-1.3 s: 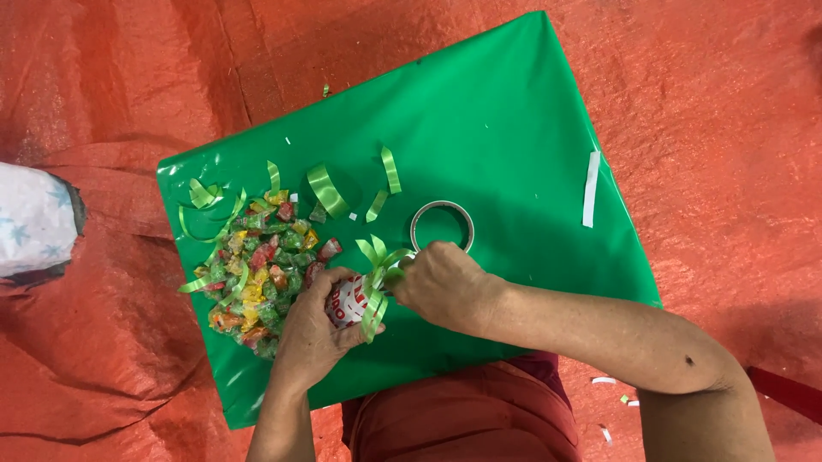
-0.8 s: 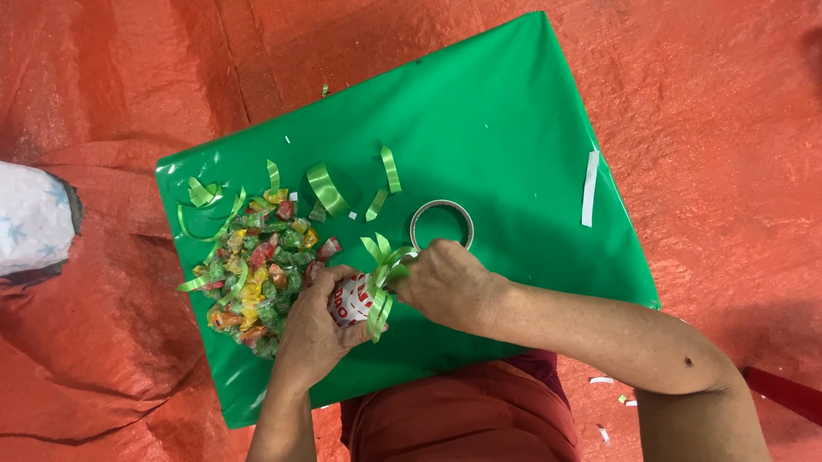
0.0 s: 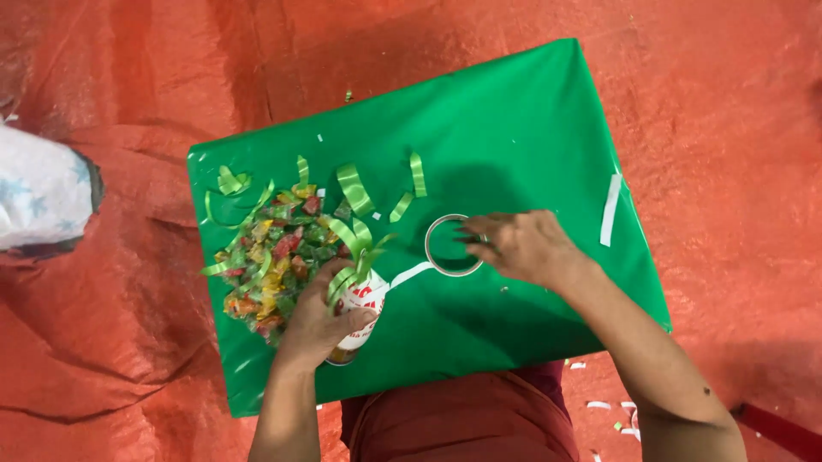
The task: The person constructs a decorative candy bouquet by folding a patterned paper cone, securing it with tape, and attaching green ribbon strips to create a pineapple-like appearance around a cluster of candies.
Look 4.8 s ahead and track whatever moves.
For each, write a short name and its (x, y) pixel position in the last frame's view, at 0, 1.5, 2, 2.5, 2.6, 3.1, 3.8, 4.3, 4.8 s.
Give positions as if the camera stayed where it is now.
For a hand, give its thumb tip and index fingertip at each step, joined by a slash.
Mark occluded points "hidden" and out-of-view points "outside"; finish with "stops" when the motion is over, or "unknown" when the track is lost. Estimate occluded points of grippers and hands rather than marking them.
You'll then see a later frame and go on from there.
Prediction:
red-and-white paper cone with green ribbon leaves: (358, 298) (336, 344) (348, 347) (362, 338) (365, 336) (351, 324) (367, 332) (364, 326) (363, 341)
pink thread snips: (473, 237) (498, 205) stops
roll of white tape: (455, 245) (483, 220) stops
left hand: (373, 321)/(352, 269) (338, 387)/(341, 307) (359, 378)/(337, 303) (372, 367)/(366, 307) (364, 366)/(366, 305) (368, 345)/(359, 290) (372, 347)/(371, 295) (358, 345)/(365, 294) (388, 352)/(362, 299)
right hand: (470, 249)/(470, 232) (421, 344)/(413, 309) (381, 354)/(374, 340) (386, 343)/(381, 324) (396, 341)/(383, 323) (378, 352)/(370, 334) (389, 345)/(393, 332) (389, 339)/(391, 329) (389, 356)/(382, 334)

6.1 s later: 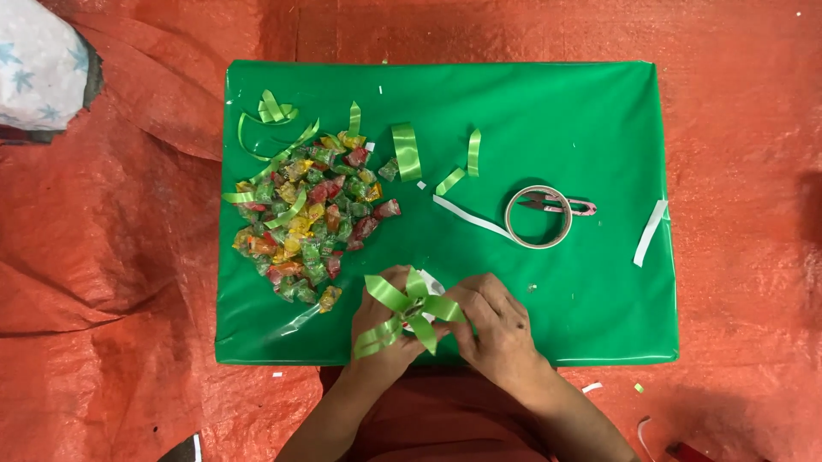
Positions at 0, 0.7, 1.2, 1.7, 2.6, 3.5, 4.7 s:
left hand: (451, 329)/(419, 279) (448, 319)/(417, 279) (452, 317)/(419, 281) (454, 317)/(419, 283) (449, 319)/(419, 284) (442, 313)/(417, 282) (456, 351)/(431, 306)
right hand: (450, 316)/(445, 296) (449, 322)/(452, 306) (460, 312)/(447, 298) (460, 315)/(455, 301) (457, 317)/(451, 295) (453, 311)/(452, 303) (475, 314)/(463, 304)

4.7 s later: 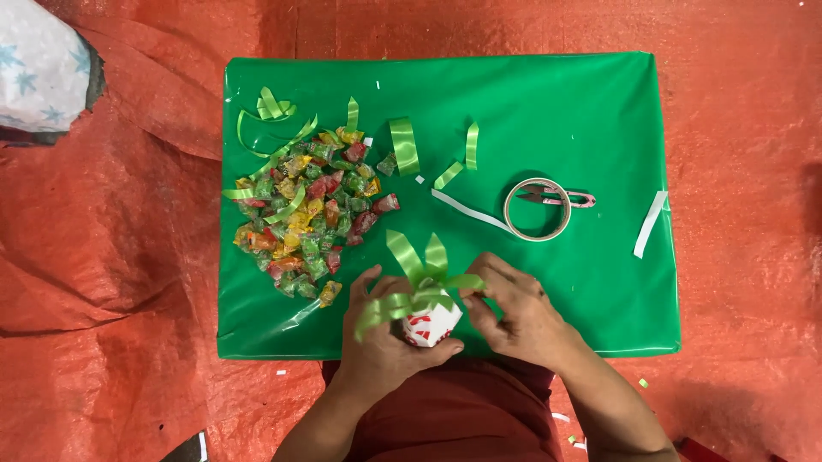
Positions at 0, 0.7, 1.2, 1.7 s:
red-and-white paper cone with green ribbon leaves: (428, 309) (433, 321) (433, 323) (419, 323)
right hand: (474, 305)/(463, 295) (465, 323)/(464, 321) (454, 324)/(437, 307) (445, 325)/(447, 325)

